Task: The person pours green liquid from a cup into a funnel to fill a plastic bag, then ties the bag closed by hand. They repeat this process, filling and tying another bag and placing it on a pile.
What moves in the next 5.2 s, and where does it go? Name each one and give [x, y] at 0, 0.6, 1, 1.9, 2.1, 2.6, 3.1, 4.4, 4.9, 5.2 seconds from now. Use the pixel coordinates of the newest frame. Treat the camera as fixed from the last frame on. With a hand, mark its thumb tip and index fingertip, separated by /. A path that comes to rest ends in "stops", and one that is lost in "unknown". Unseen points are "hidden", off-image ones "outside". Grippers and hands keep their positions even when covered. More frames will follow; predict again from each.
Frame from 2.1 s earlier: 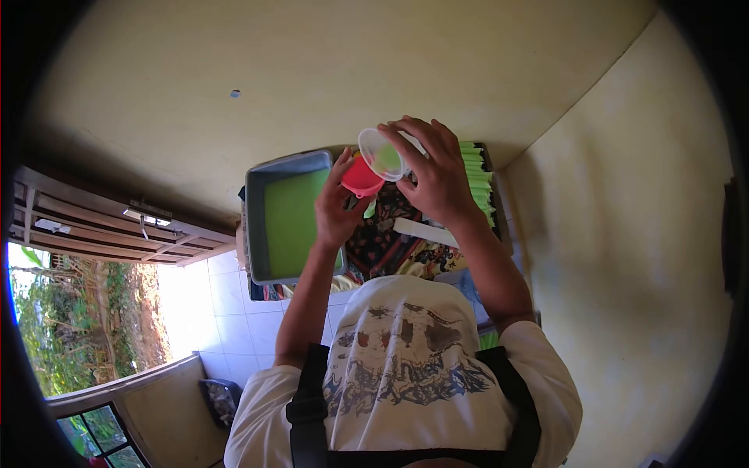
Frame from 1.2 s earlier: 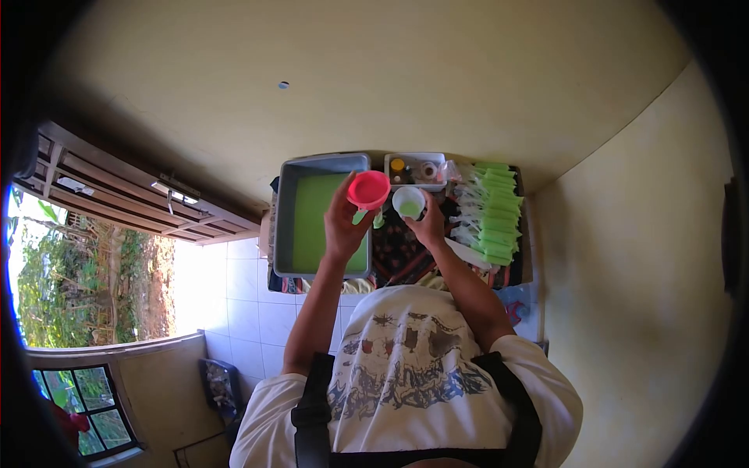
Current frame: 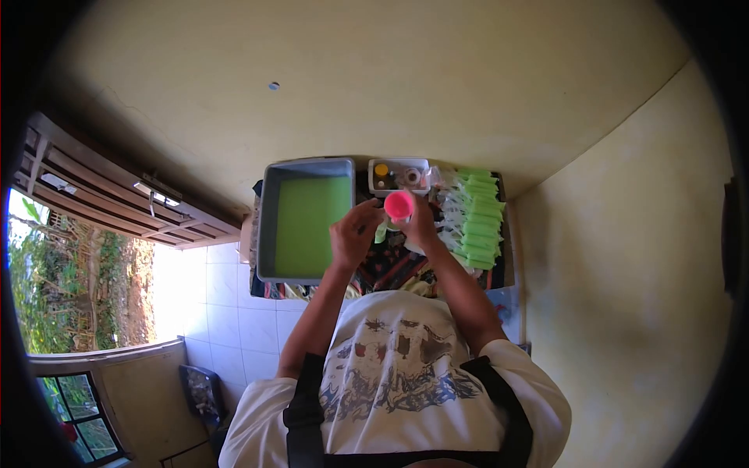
narrow clear plastic bag: [380, 232] [388, 234] [407, 217] [420, 231] [425, 249] [454, 237] [470, 258] [438, 243] [410, 244] [399, 250]
left hand: [378, 220]/[373, 199] [387, 219]/[383, 204] [405, 225]/[410, 212] [409, 234]/[405, 230] [418, 232]/[427, 237] [452, 254]/[444, 256] [467, 248]/[462, 251] [436, 241]/[437, 233] [406, 242]/[408, 244] [394, 241]/[390, 242]
right hand: [394, 219]/[405, 188] [388, 226]/[387, 215] [408, 213]/[402, 211] [429, 225]/[425, 220] [432, 250]/[428, 245] [463, 239]/[463, 235] [463, 252]/[459, 245] [434, 244]/[432, 240] [414, 250]/[416, 238] [406, 244]/[407, 241]

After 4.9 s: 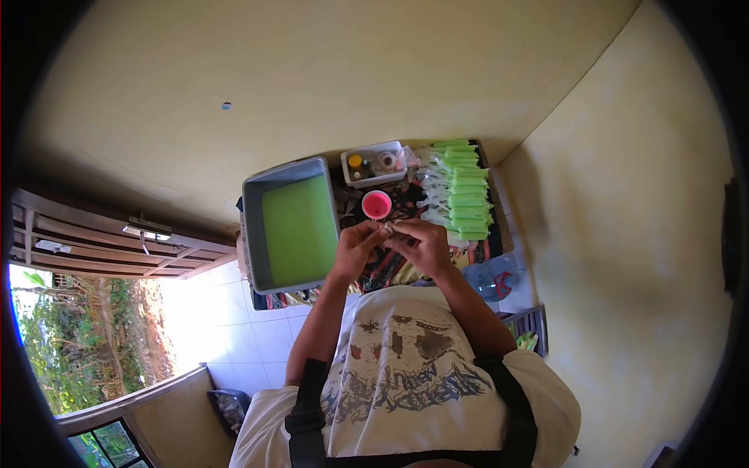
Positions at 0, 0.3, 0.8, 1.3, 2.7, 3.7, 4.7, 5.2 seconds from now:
pink plastic funnel: [376, 204] [376, 204] [376, 204] [376, 204] [376, 204] [373, 204] [386, 192] [386, 187]
narrow clear plastic bag: [387, 232] [379, 239] [387, 240] [421, 216] hidden hidden hidden hidden
narrow clear plastic bag: hidden hidden hidden hidden [399, 226] [350, 229] [368, 232] [368, 231]
left hand: [383, 230]/[387, 232] [373, 231]/[371, 233] [384, 230]/[384, 223] [419, 216]/[418, 216] [380, 245]/[379, 240] [352, 225]/[346, 226] [371, 221]/[365, 221] [371, 224]/[365, 223]
right hand: [392, 237]/[391, 225] [383, 232]/[384, 229] [391, 221]/[394, 215] [429, 219]/[430, 200] [401, 231]/[404, 230] [379, 218]/[375, 202] [408, 204]/[404, 195] [406, 200]/[403, 191]

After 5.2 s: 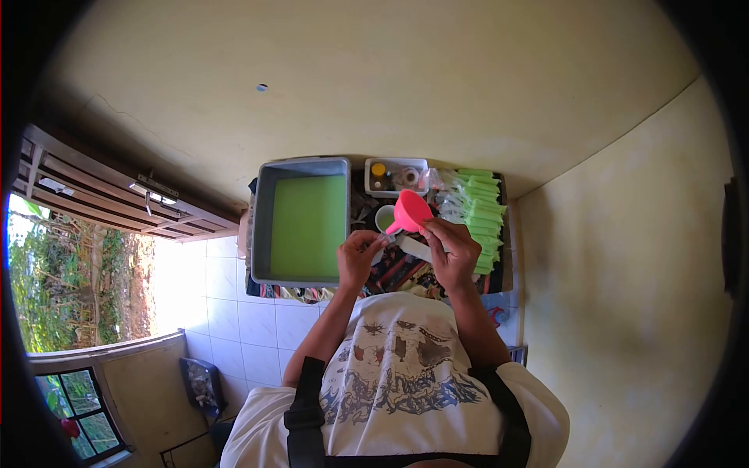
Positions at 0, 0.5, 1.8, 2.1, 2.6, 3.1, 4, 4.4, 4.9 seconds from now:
pink plastic funnel: [410, 212] [396, 218] [336, 251] [299, 250] [261, 241] [254, 239] [368, 212] [385, 204] [380, 196]
translucent plastic cup: [386, 218] [386, 218] [386, 218] [383, 214] [310, 207] [295, 228] [387, 190] [409, 184] [398, 172]
narrow clear plastic bag: [380, 248] [383, 249] [358, 276] [322, 278] [268, 271] [261, 267] [366, 240] [387, 243] [386, 229]
left hand: [384, 242]/[379, 240] [386, 243]/[380, 236] [355, 264]/[328, 247] [315, 262]/[286, 247] [269, 253]/[242, 237] [263, 252]/[238, 237] [374, 228]/[359, 200] [393, 221]/[377, 187] [387, 214]/[369, 182]
right hand: [427, 231]/[427, 222] [411, 241]/[406, 231] [390, 240]/[407, 203] [376, 228]/[393, 197] [316, 219]/[309, 192] [299, 235]/[295, 213] [401, 214]/[382, 174] [426, 204]/[404, 170] [420, 193]/[393, 159]

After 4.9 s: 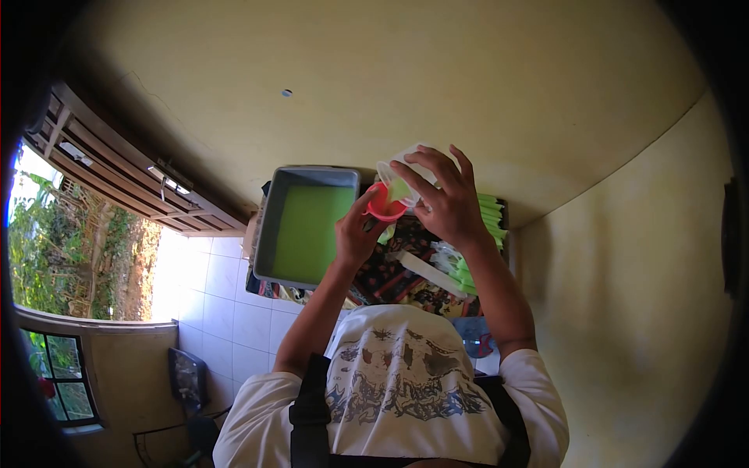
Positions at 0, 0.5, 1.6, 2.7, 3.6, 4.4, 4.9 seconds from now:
pink plastic funnel: [384, 204] [365, 200] [390, 213] hidden [389, 233] stops
translucent plastic cup: [401, 179] [408, 182] [388, 235] stops
narrow clear plastic bag: [386, 234] [363, 232] [364, 243] [379, 233] [434, 259] [461, 257] [426, 268]
left hand: [389, 220]/[375, 188] [367, 219]/[349, 187] [368, 235]/[345, 200] [379, 249]/[381, 231] [425, 273]/[423, 261] [458, 265]/[449, 270] [421, 256]/[414, 259]
right hand: [420, 201]/[397, 164] [404, 202]/[428, 164] [368, 227]/[397, 189] [374, 235]/[370, 229] [443, 256]/[440, 253] [464, 251]/[467, 245] [423, 256]/[420, 247]

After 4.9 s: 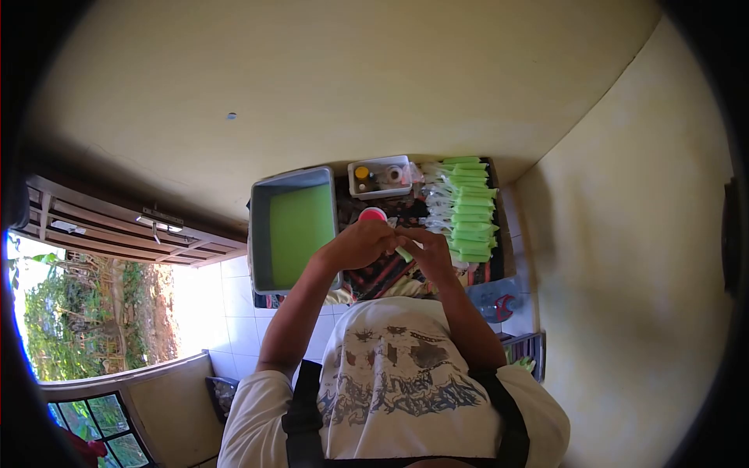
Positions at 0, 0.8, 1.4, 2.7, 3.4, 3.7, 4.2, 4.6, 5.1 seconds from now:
narrow clear plastic bag: [404, 252] [363, 261] [366, 233] [349, 257] [411, 242] [465, 236] [473, 225] hidden hidden
left hand: [394, 241]/[389, 246] [351, 244]/[348, 236] [363, 233]/[366, 235] [348, 249]/[346, 245] [404, 242]/[406, 244] [449, 217]/[452, 217] [426, 235]/[426, 230] [396, 246]/[397, 240] [366, 259]/[369, 252]
right hand: [398, 241]/[395, 231] [357, 240]/[359, 235] [373, 233]/[370, 224] [354, 232]/[353, 236] [412, 250]/[415, 230] [463, 229]/[466, 214] [471, 227]/[471, 212] [444, 252]/[445, 238] [405, 251]/[407, 250]

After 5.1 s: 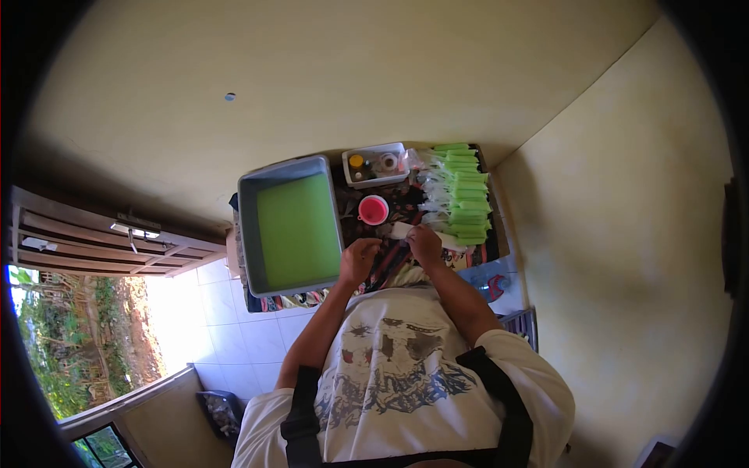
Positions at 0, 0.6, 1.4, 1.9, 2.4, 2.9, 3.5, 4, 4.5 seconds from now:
pink plastic funnel: [372, 211] [372, 211] [372, 211] [372, 211] [371, 208] [374, 197] [343, 221] [342, 226] [356, 227]
narrow clear plastic bag: [400, 232] [387, 230] [372, 226] [379, 233] [349, 243] [349, 244] [329, 254] [335, 260] [341, 266]
left hand: [376, 247]/[378, 241] [380, 232]/[376, 219] [351, 197]/[341, 191] [381, 242]/[384, 231] [344, 235]/[339, 215] [335, 238]/[325, 218] [327, 247]/[305, 216] unknown
right hand: [407, 238]/[409, 236] [391, 238]/[390, 231] [387, 253]/[384, 244] [384, 222]/[381, 213] [371, 224]/[372, 218] [384, 212]/[385, 205] [350, 245]/[348, 233] [349, 250]/[345, 239] [364, 257]/[359, 246]

